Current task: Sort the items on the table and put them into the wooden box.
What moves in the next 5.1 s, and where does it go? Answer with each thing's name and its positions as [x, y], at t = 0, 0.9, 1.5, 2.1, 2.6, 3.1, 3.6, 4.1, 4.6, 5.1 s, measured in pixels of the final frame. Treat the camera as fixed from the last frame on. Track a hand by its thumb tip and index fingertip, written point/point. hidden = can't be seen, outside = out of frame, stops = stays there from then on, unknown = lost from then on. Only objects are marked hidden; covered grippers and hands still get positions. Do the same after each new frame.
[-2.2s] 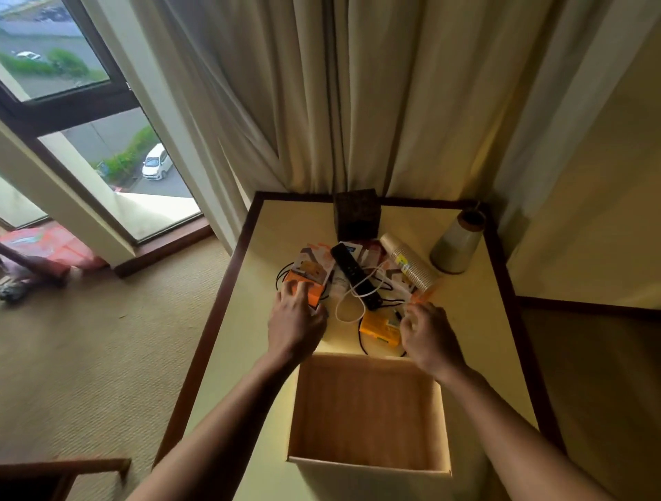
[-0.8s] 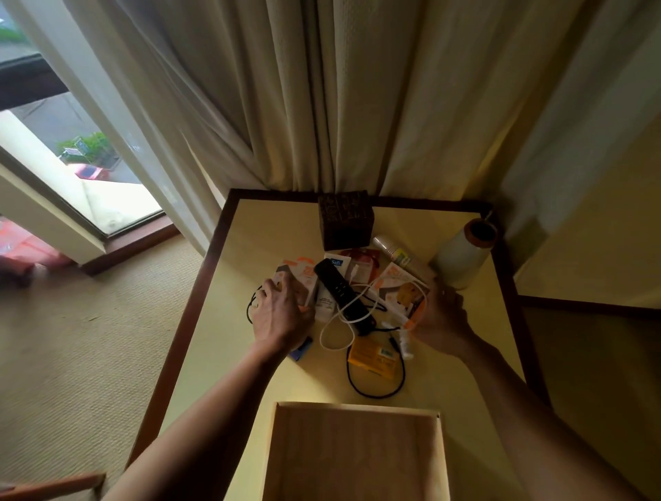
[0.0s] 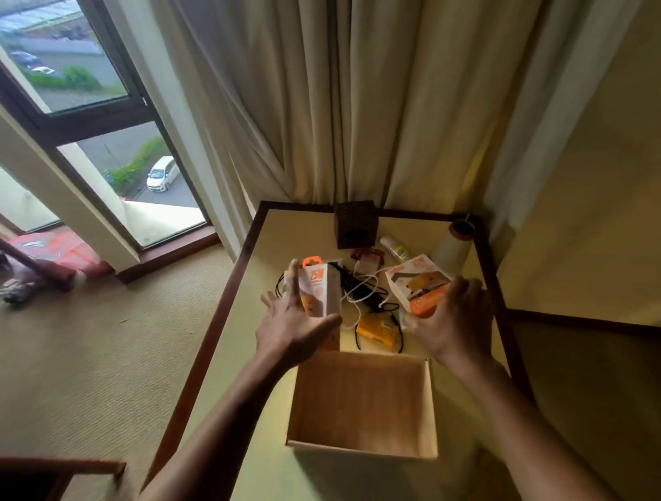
orange and white charger box: [319, 300] [336, 403] [334, 413] [330, 410] [322, 406] stops
orange and white charger box: [421, 285] [380, 397] [377, 404] [365, 411] [370, 423] stops
blue soap bar: [312, 319] [312, 319] [312, 319] [312, 319] [312, 319] [317, 320] [349, 358] [360, 408] [359, 407] [400, 397]
yellow soap box: [378, 330] [378, 330] [378, 330] [378, 330] [378, 330] [369, 318] [404, 357] [406, 390] [407, 441] [415, 450]
left hand: [340, 314]/[290, 258] [351, 416]/[325, 380] [348, 427]/[342, 366] [337, 423]/[335, 371] [310, 318]/[317, 308] [311, 328]/[318, 302] [349, 359]/[356, 338] [366, 393]/[363, 380] [363, 395]/[355, 382] [395, 397]/[396, 375]
right hand: [404, 316]/[456, 283] [352, 444]/[426, 373] [354, 441]/[395, 388] [361, 421]/[382, 374] [376, 323]/[375, 320] [364, 331]/[372, 314] [400, 353]/[396, 329] [414, 370]/[405, 364] [399, 401]/[399, 403] [428, 353]/[417, 351]

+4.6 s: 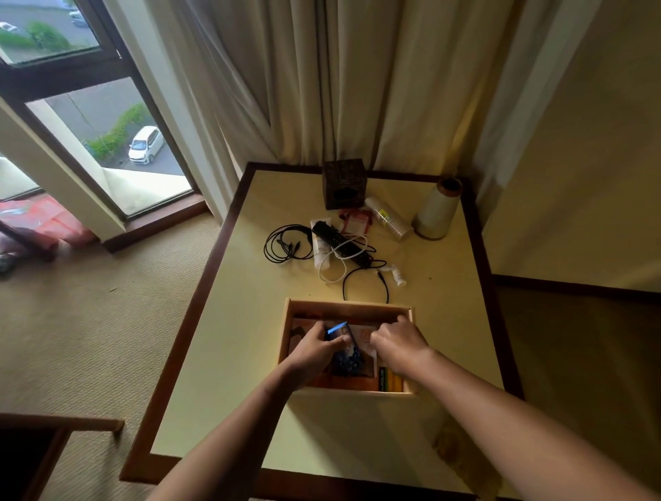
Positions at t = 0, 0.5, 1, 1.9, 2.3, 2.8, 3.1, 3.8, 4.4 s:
blue soap bar: [346, 349] [385, 339] [393, 359] [393, 374] stops
small white bottle: [398, 277] [398, 277] [398, 277] [398, 277] [390, 270] [392, 265] [390, 263] [397, 305] hidden
small yellow-capped bottle: hidden hidden hidden hidden hidden hidden [343, 229] [372, 273] hidden
left hand: [350, 336]/[343, 326] [380, 338]/[382, 318] [389, 346]/[397, 334] [374, 272]/[383, 272] [329, 223]/[335, 222] [339, 233]/[342, 223] [334, 226]/[344, 208] [360, 270]/[365, 257] [384, 334]/[388, 329]
right hand: [384, 343]/[384, 346] [413, 299]/[403, 298] [416, 302]/[397, 304] [410, 275]/[407, 285] [387, 269]/[403, 264] [394, 263]/[397, 260] [394, 264]/[402, 247] [399, 302]/[403, 297] [400, 341]/[400, 343]

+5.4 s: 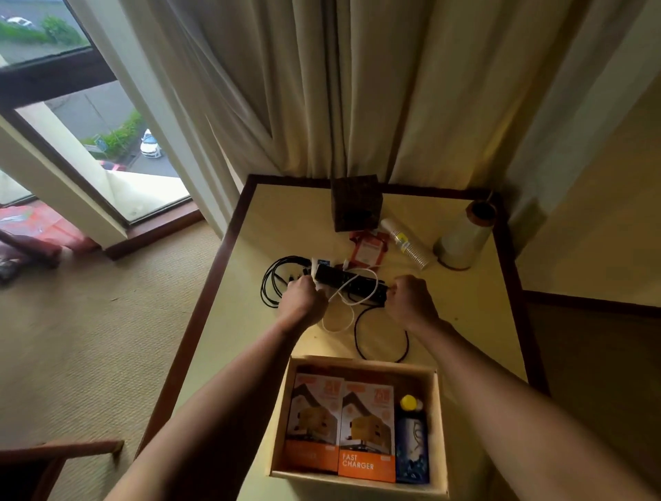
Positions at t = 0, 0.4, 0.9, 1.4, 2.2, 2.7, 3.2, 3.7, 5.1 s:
white lotion tube: [318, 277] [316, 277] [304, 287] [315, 304] [350, 405] [350, 421] [346, 426] [340, 424] [340, 424]
black remote control: [351, 284] [350, 284] [396, 273] [433, 274] [344, 446] [336, 456] stops
red badge holder with lanyard: [368, 251] [368, 251] [368, 251] [368, 251] [368, 251] [368, 251] [368, 251] [368, 251] [386, 247]
black multi-head cable: [282, 280] [282, 280] [282, 280] [282, 280] [282, 280] [282, 280] [282, 280] [282, 280] [315, 326]
white cable: [346, 301] [346, 301] [377, 304] [359, 328] stops
left hand: [320, 285]/[317, 289] [327, 290]/[316, 292] [310, 281]/[310, 293] [320, 322]/[316, 332] [332, 420]/[338, 378] [328, 418]/[345, 394] [330, 421]/[347, 406] [307, 298]/[314, 294] [310, 290]/[306, 271]
right hand: [391, 295]/[395, 305] [364, 300]/[381, 291] [392, 274]/[406, 265] [414, 263]/[438, 240] [374, 464]/[375, 417] [372, 457]/[376, 439] [368, 437]/[374, 435] [381, 302]/[378, 311] [395, 247]/[394, 245]

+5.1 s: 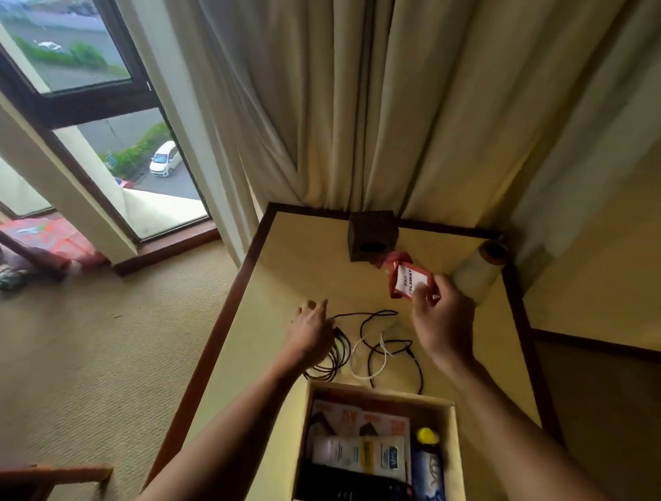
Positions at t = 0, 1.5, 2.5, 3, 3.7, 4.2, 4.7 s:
red badge holder with lanyard: [412, 281] [365, 362] [393, 312] [392, 382] [421, 374] [392, 469] [380, 475]
black multi-head cable: [332, 353] [332, 445] stops
left hand: [332, 318]/[328, 298] [359, 326]/[372, 341] [376, 315]/[390, 318] [380, 363]/[398, 375] [375, 409]/[410, 389] [336, 425]/[358, 395] [339, 404]/[339, 389]
right hand: [422, 282]/[420, 279] [441, 413]/[410, 390] [442, 342]/[422, 337] [444, 353]/[426, 356] [469, 417]/[426, 377] [421, 459]/[411, 449] [401, 481]/[402, 458]

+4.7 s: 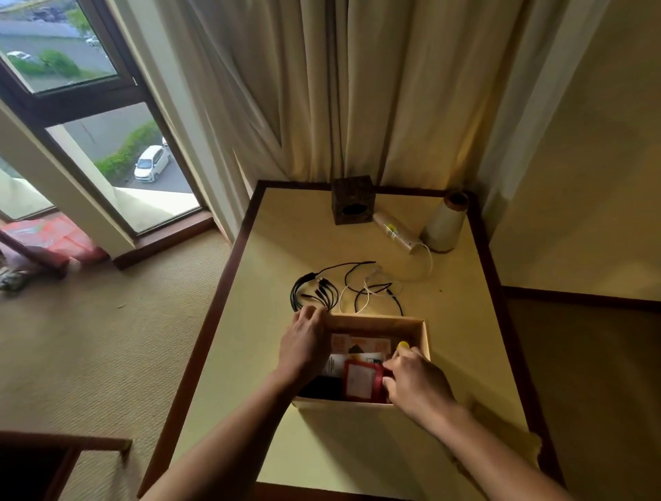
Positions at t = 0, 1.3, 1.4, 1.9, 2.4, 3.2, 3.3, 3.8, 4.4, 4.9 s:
stack of paper cups: [397, 232] [387, 213] [387, 207] [371, 240] [339, 336] [350, 341] stops
black multi-head cable: [314, 293] [316, 252] [314, 246] [291, 236] [311, 289] [299, 232] [304, 192] [347, 78] [379, 15] outside
left hand: [328, 324]/[328, 315] [304, 268]/[303, 271] [301, 262]/[304, 266] [307, 222]/[307, 226] [322, 301]/[319, 300] [326, 225]/[333, 220] [312, 215]/[319, 225] [312, 153]/[314, 185] [350, 80]/[363, 106] [384, 80]/[385, 106]
right hand: [380, 373]/[382, 362] [389, 232]/[404, 218] [390, 224]/[406, 210] [372, 266]/[384, 247] [364, 357]/[347, 323] [367, 213]/[356, 217] [379, 174]/[363, 174] [442, 109]/[422, 116] [392, 129]/[374, 140] [376, 156]/[356, 172]

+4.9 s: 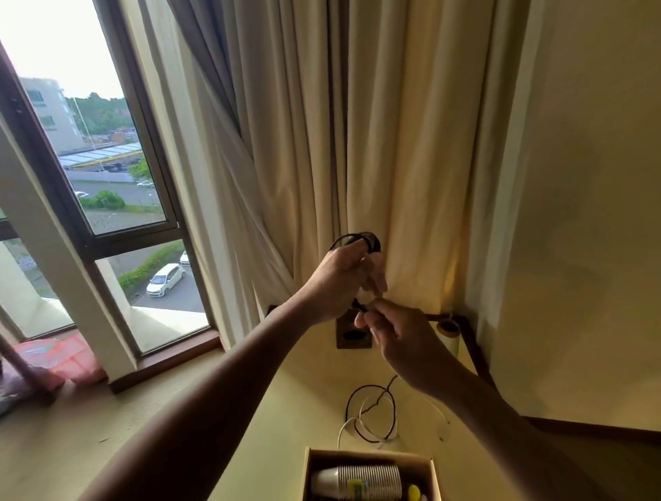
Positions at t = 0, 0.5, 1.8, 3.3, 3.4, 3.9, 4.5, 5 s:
black multi-head cable: [357, 253] [360, 327] [342, 266] [370, 347] [372, 345] [350, 316] [359, 339] [371, 327]
left hand: [371, 260]/[373, 276] [359, 294]/[360, 321] [358, 267]/[358, 287] [370, 294]/[364, 333] [371, 295]/[374, 338] [329, 278]/[338, 301] [356, 295]/[364, 324] [368, 321]/[360, 319]
right hand: [368, 311]/[354, 322] [391, 284]/[382, 287] [345, 341]/[332, 344] [399, 290]/[387, 293] [394, 291]/[383, 296] [364, 347]/[352, 335] [351, 322]/[364, 306] [380, 323]/[374, 292]

